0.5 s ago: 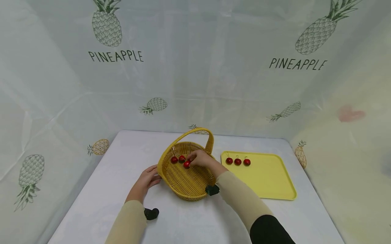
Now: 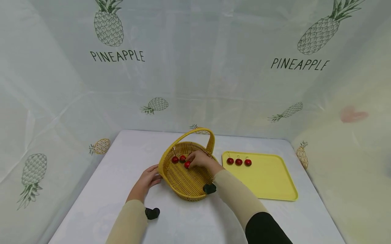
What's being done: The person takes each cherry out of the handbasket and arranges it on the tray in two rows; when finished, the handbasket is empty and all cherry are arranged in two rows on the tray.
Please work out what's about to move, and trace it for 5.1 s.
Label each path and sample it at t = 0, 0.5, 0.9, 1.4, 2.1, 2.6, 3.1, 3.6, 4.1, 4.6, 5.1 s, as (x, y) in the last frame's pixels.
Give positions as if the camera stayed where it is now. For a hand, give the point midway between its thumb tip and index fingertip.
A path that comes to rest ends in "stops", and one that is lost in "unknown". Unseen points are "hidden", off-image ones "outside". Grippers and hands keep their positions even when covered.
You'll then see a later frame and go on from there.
red cherry: (187, 165) (187, 165) (187, 165) (188, 165) (198, 164) (211, 166) (226, 163) (240, 163) (249, 164) (256, 164) (258, 164)
right hand: (187, 166) (186, 168) (186, 168) (187, 168) (198, 168) (210, 170) (226, 167) (239, 166) (249, 166) (256, 167) (260, 166)

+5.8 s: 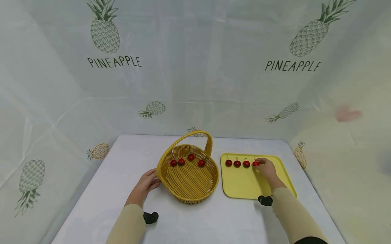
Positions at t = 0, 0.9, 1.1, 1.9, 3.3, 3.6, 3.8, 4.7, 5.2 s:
red cherry: (201, 163) (201, 163) (201, 163) (201, 163) (201, 163) (201, 163) (200, 163) (198, 166) (192, 171)
right hand: (258, 166) (257, 166) (257, 166) (260, 163) (209, 161) (201, 163) (199, 164) (194, 170) (190, 175)

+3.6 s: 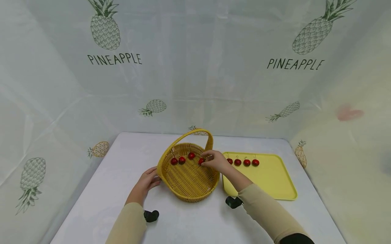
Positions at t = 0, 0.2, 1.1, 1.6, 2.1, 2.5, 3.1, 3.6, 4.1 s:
red cherry: (201, 161) (201, 161) (199, 164) (192, 170) (188, 174) (189, 175) (192, 171) (199, 172) (209, 168)
right hand: (202, 161) (199, 163) (194, 169) (190, 174) (187, 178) (187, 180) (190, 175) (196, 173) (207, 171)

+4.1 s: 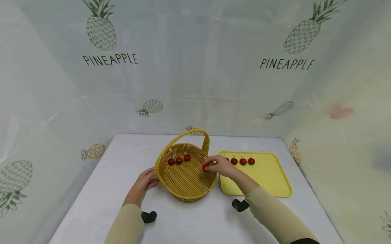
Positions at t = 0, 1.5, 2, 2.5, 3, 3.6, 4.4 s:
red cherry: (206, 167) (227, 168) (227, 173) stops
right hand: (204, 169) (228, 169) (229, 175) stops

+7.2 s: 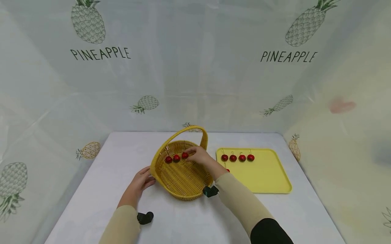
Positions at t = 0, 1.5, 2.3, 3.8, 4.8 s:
red cherry: (185, 155) (182, 157) (184, 159) (215, 164) (234, 166)
right hand: (185, 157) (180, 163) (183, 165) (214, 168) (234, 169)

